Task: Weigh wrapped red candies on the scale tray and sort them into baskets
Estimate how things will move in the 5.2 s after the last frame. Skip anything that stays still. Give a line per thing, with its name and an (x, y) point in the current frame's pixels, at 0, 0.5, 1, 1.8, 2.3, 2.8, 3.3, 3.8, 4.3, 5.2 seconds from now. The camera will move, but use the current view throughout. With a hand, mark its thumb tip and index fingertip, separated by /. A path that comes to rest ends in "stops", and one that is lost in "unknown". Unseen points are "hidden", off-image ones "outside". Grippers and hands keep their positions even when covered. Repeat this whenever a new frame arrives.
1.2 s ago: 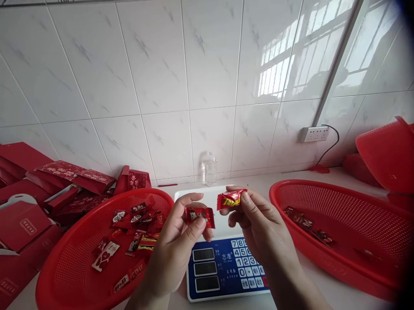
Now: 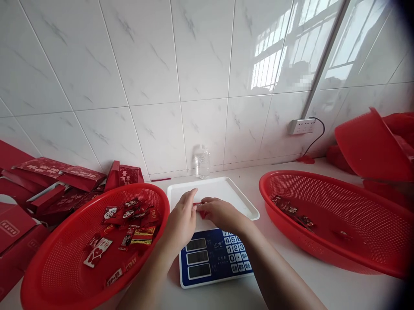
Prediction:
small red candy with yellow lettering: (203, 214) (216, 210) stops
small dark red candy: (200, 205) (205, 197) stops
large red and gold snack packet: (143, 235) (143, 235) (143, 235) (131, 231) (126, 230) (137, 199) (189, 181) (225, 196) (230, 181) (219, 196)
flat red rectangular candy: hidden hidden hidden hidden hidden (143, 215) (203, 208) stops
right hand: (208, 214)/(197, 218) (207, 207)/(198, 199) (210, 205)/(202, 193) (212, 207)/(204, 193) (213, 208)/(203, 194) (213, 210)/(202, 197) (221, 202)/(211, 186) (221, 183)/(229, 197) (232, 176)/(229, 183) (217, 194)/(213, 187)

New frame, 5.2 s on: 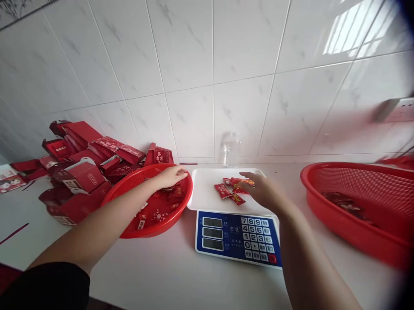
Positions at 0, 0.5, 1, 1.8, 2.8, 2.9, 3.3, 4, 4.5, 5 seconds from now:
white and red heart-print packet: hidden hidden hidden (164, 184) (220, 177) (220, 177) (220, 177) (238, 170) (251, 164) (249, 166)
small red candy with white label: (141, 224) (141, 224) (152, 202) (167, 175) (207, 168) (209, 168) (211, 166) (227, 179) (253, 197) (253, 197)
orange-red candy with gold characters: hidden hidden hidden hidden (201, 176) (203, 176) (200, 175) (212, 185) (218, 181) (220, 183)
right hand: (241, 181)/(238, 175) (236, 182)/(235, 176) (239, 181)/(237, 175) (226, 182)/(224, 174) (228, 189)/(226, 171) (238, 191)/(236, 175) (247, 184)/(242, 186) (232, 183)/(230, 185) (252, 165)/(251, 174) (250, 167)/(248, 175)

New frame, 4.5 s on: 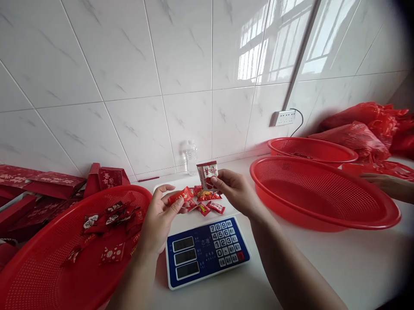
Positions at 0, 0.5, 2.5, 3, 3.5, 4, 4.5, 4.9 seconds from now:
white and red heart-print packet: (208, 175) (206, 178) (191, 200) (191, 200) (191, 200) (188, 200) (189, 209) (189, 209)
orange-red candy with gold characters: (182, 197) (184, 201) (187, 216) stops
left hand: (185, 195)/(174, 188) (183, 205)/(184, 208) unknown
right hand: (209, 177)/(210, 185) (208, 180)/(207, 187) (218, 222)/(211, 210) (214, 207)/(204, 200) (210, 201)/(204, 191) (192, 215)/(185, 202) (207, 203)/(203, 193) (215, 204)/(207, 193)

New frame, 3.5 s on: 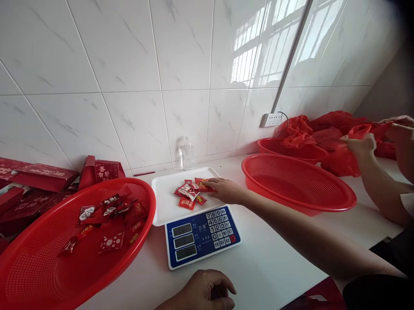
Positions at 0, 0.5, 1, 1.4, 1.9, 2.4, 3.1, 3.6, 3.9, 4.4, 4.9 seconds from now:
large red and gold snack packet: (204, 184) (211, 183) (209, 183) (211, 186) (209, 193) (206, 195) (213, 195) (213, 195) (213, 195) (213, 195) (211, 208)
white and red heart-print packet: (188, 191) (188, 189) (194, 206) stops
blue digital scale with white tray: (196, 214) (196, 214) (196, 214) (196, 214) (196, 214) (196, 214) (198, 215) (204, 221) (205, 241) stops
left hand: outside/(236, 300) (234, 309)/(236, 298) outside/(237, 300) (234, 309)/(237, 299) (238, 309)/(237, 298) (239, 309)/(237, 298) (169, 238)/(154, 223) (180, 254)/(154, 235) (169, 281)/(146, 256) (167, 262)/(170, 250) (189, 228)/(195, 217)
right hand: (207, 192)/(200, 183) (190, 203)/(183, 193) (204, 194)/(199, 185) (211, 195)/(203, 185) (206, 197)/(201, 188) (199, 196)/(195, 187) (231, 203)/(216, 203) (233, 212)/(223, 205) (241, 234)/(233, 222) (250, 215)/(244, 206) (221, 220)/(203, 212)

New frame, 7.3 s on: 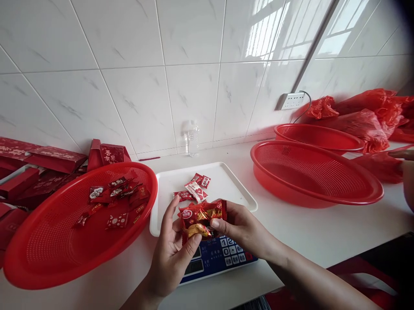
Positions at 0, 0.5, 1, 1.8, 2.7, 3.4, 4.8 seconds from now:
large red and gold snack packet: (204, 220) (210, 215) (281, 170) stops
white and red heart-print packet: (196, 191) (196, 191) (196, 191) (196, 191) (196, 185) (274, 165) hidden
left hand: (195, 230)/(178, 197) (191, 225)/(188, 205) (168, 205)/(165, 194) (177, 210)/(178, 202) (172, 211)/(178, 206) (167, 210)/(176, 204) (160, 208)/(160, 194)
right hand: (211, 219)/(202, 212) (215, 228)/(219, 231) (229, 185)/(220, 180) (263, 163)/(251, 163) (197, 194)/(189, 178) (263, 154)/(270, 149) (264, 163)/(263, 157)

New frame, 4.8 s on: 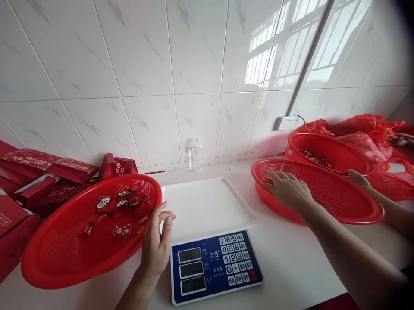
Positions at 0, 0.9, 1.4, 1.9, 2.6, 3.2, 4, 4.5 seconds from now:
red-orange packet with black and white logo: hidden hidden hidden hidden (178, 191) (201, 192) (201, 201) (209, 187)
bunch of red candies with white labels: hidden hidden hidden (122, 221) (168, 221) (183, 226) (178, 220) (172, 208)
left hand: (167, 217)/(168, 204) (138, 203)/(136, 197) (125, 214)/(125, 209) (130, 218)/(130, 213) (171, 195)/(177, 187) (195, 205)/(201, 192) (191, 201)/(191, 206) (177, 195)/(180, 188)
right hand: (264, 180)/(264, 174) (209, 240)/(199, 228) (210, 242)/(200, 229) (211, 240)/(200, 229) (209, 225)/(202, 201) (201, 191)/(201, 198) (188, 214)/(191, 213) (207, 187)/(206, 201)

